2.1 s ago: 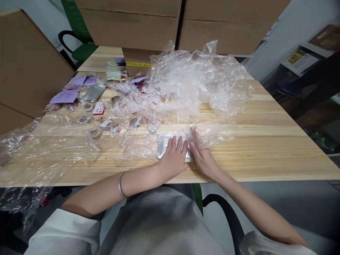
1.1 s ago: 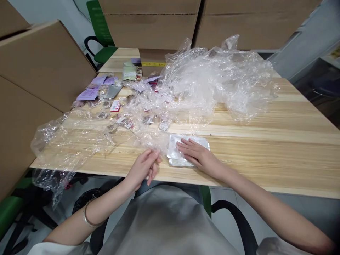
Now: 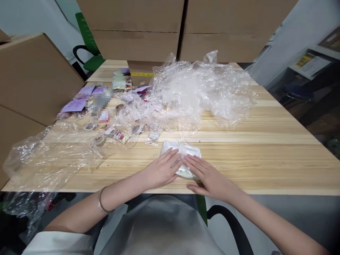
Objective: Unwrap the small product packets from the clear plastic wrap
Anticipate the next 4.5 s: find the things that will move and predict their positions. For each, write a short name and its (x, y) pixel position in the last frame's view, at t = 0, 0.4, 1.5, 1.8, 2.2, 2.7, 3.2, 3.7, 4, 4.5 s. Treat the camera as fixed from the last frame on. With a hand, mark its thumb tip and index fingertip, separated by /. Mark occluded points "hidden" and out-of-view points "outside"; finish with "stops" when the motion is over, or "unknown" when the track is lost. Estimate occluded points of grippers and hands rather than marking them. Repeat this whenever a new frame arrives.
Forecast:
silver packet bundle in clear wrap: (181, 159) (190, 160) (245, 81) (271, 80) (254, 75) (240, 72) hidden hidden hidden hidden
heap of crumpled clear plastic wrap: (201, 92) (201, 92) (201, 92) (201, 92) (201, 92) (201, 92) (201, 92) (198, 88) (198, 104) (198, 104)
clear plastic wrap sheet: hidden hidden hidden hidden hidden hidden hidden (209, 95) (190, 111) (164, 157)
left hand: (177, 175)/(184, 161) (179, 169)/(189, 160) (181, 148)/(190, 144) (185, 154)/(193, 150) (184, 151)/(191, 143) (183, 153)/(190, 147) (183, 154)/(189, 152) (176, 144)/(180, 142) (163, 133)/(173, 137) (165, 146)/(167, 145)
right hand: (190, 184)/(182, 161) (201, 172)/(190, 160) (238, 96)/(238, 93) (258, 102)/(254, 102) unknown

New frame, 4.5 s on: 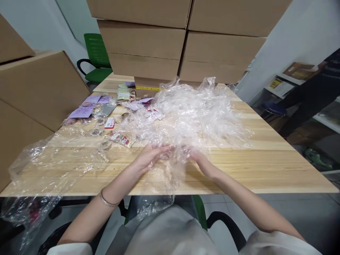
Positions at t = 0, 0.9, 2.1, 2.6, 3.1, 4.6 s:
heap of crumpled clear plastic wrap: (198, 113) (198, 113) (202, 106) (204, 110) stops
clear plastic wrap sheet: (170, 157) (159, 162) (163, 169) (170, 172) (157, 169) (163, 175)
left hand: (171, 148)/(172, 148) (151, 154)/(156, 149) (150, 178)/(163, 159) (157, 155)/(155, 154) (120, 130)/(110, 133) (141, 106)/(144, 103)
right hand: (187, 151)/(177, 154) (201, 140)/(196, 151) (199, 109)/(185, 118) (197, 121)/(191, 119) (176, 167)/(173, 146) (177, 158)/(175, 138)

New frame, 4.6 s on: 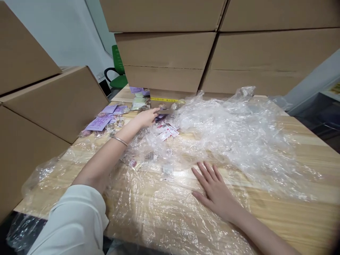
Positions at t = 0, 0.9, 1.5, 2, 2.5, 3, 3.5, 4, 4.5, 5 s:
clear plastic wrap sheet: (170, 209) (170, 209) (170, 209) (170, 209) (172, 219) (177, 186) (184, 185) (191, 200) (185, 194) (188, 191)
stack of silver, green and purple packets: hidden (199, 189) (199, 211) (199, 211) (199, 211) (199, 211) (203, 205) (206, 229) (202, 212) (205, 208)
left hand: (154, 120)/(159, 117) (187, 211)/(191, 200) (143, 224)/(153, 215) (114, 232)/(136, 216) (133, 238)/(139, 233) (133, 188)/(126, 190) (176, 212)/(194, 199) (144, 213)/(148, 214) (142, 191)/(140, 183) (144, 200)/(151, 192)
right hand: (193, 193)/(192, 168) (209, 179)/(201, 165) outside/(236, 251) outside/(247, 244) outside/(233, 252) (242, 204)/(246, 213) (229, 221)/(212, 198) (259, 246)/(236, 229) (244, 216)/(252, 215) (256, 222)/(240, 211)

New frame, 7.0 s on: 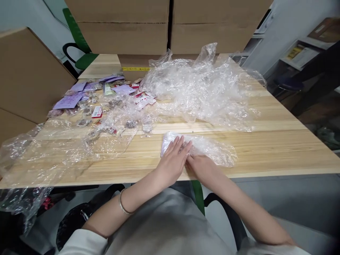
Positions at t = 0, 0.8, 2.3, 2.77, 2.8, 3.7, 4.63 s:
clear plastic wrap sheet: (197, 149) (181, 146) (232, 145) (275, 135) (275, 135) (279, 138) (279, 138)
stack of silver, green and purple packets: (182, 146) (181, 146) (231, 144) (274, 134) (274, 134) (279, 137) (279, 137)
left hand: (186, 154)/(191, 143) (184, 161)/(188, 141) (179, 143)/(185, 135) (173, 144)/(176, 138) (173, 144)/(176, 138) (167, 134)/(173, 131) (146, 129)/(134, 129)
right hand: (186, 160)/(180, 159) (182, 161)/(182, 141) (254, 142)/(253, 139) (280, 124)/(286, 119) (276, 120)/(281, 113) (186, 141)/(189, 126) unknown

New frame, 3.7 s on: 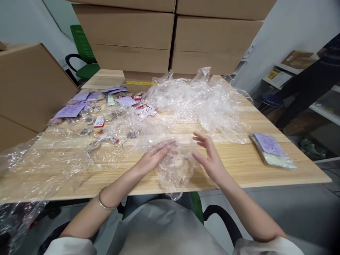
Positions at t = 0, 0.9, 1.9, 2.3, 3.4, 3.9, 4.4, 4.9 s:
clear plastic wrap sheet: (173, 159) (175, 158) (185, 158) (175, 156) (167, 161) stops
bunch of purple packets: hidden hidden hidden hidden hidden hidden (117, 88) (128, 106)
left hand: (172, 147)/(176, 143) (151, 141)/(140, 141) (152, 157)/(147, 164) (143, 145)/(141, 161) (137, 108)/(133, 102) (103, 81)/(105, 77) (123, 94)/(121, 90) (121, 114)/(126, 112)

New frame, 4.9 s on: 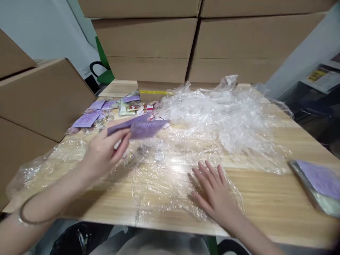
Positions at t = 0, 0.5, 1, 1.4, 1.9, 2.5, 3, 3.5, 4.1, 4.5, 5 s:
clear plastic wrap sheet: (178, 181) (178, 181) (178, 181) (178, 181) (185, 184) (182, 173) (182, 169) (182, 171) (184, 179) (184, 186) (178, 187)
bunch of purple packets: (139, 127) (190, 180) (187, 176) (187, 186) (186, 182) (186, 176) (186, 176) (186, 176) (185, 179) (187, 189) (185, 188)
left hand: (130, 137)/(137, 133) (183, 175)/(178, 180) (176, 175)/(179, 166) (181, 222)/(187, 200) (169, 201)/(180, 195) (148, 189)/(151, 183) (148, 158)/(145, 163) (145, 169)/(148, 159) (140, 180)/(144, 178) (147, 174)/(147, 172) (202, 209)/(200, 183)
right hand: (194, 192)/(194, 169) (197, 178)/(201, 179) (189, 163)/(185, 161) (210, 235)/(195, 204) (208, 213)/(200, 209) (219, 205)/(209, 197) (219, 173)/(223, 186) (231, 187)/(230, 177) (235, 183)/(225, 179) (223, 179)/(228, 180) (203, 203)/(200, 177)

